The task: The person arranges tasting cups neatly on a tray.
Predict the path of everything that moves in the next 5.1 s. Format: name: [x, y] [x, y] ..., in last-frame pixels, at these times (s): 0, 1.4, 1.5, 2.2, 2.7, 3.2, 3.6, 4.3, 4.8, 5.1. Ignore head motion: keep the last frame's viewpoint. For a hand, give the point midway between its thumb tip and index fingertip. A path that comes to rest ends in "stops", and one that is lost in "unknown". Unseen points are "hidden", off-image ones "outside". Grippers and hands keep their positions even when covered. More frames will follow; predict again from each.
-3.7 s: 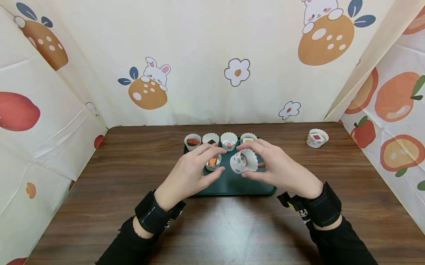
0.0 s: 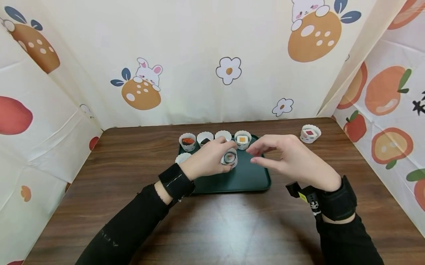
left hand: [235, 159] [234, 159] [234, 159] [234, 148] [219, 147] [206, 155] [205, 157] [208, 160] stops
right hand: [252, 160] [255, 158] [255, 157] [258, 154] [258, 154] [263, 145] [283, 134] [305, 130] [309, 132] [309, 133]

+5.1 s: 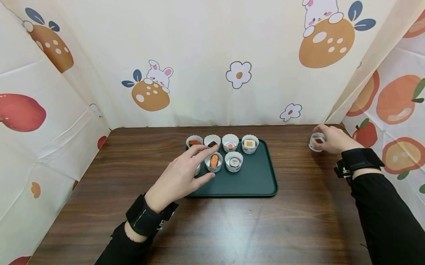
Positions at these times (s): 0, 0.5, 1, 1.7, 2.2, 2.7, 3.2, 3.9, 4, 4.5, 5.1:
white paper cup with red-centered square sushi: [317, 142] [317, 145] [309, 143] [290, 143] [276, 150] [267, 156] [257, 163] [243, 169] [243, 169] [240, 168] [235, 165]
left hand: [216, 163] [215, 162] [215, 160] [216, 160] [217, 160] [218, 161] [224, 165] [233, 173] [233, 174] [229, 170] [229, 169]
right hand: [317, 139] [316, 142] [304, 141] [283, 142] [270, 149] [259, 156] [249, 163] [235, 171] [234, 172] [236, 169] [241, 169]

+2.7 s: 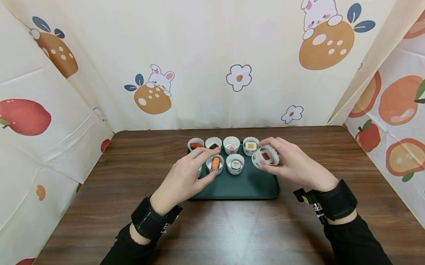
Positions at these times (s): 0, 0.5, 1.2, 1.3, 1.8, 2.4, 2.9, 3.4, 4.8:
white paper cup with red-centered square sushi: [265, 158] [255, 165] [242, 172] [241, 172] [238, 170] [232, 168] [229, 168] [232, 168] [263, 164]
left hand: [219, 163] [224, 167] [233, 175] [233, 175] [229, 172] [230, 171] [232, 170] [240, 170] [268, 165]
right hand: [260, 157] [250, 165] [235, 173] [234, 174] [236, 171] [241, 170] [241, 174] [243, 174] [289, 153]

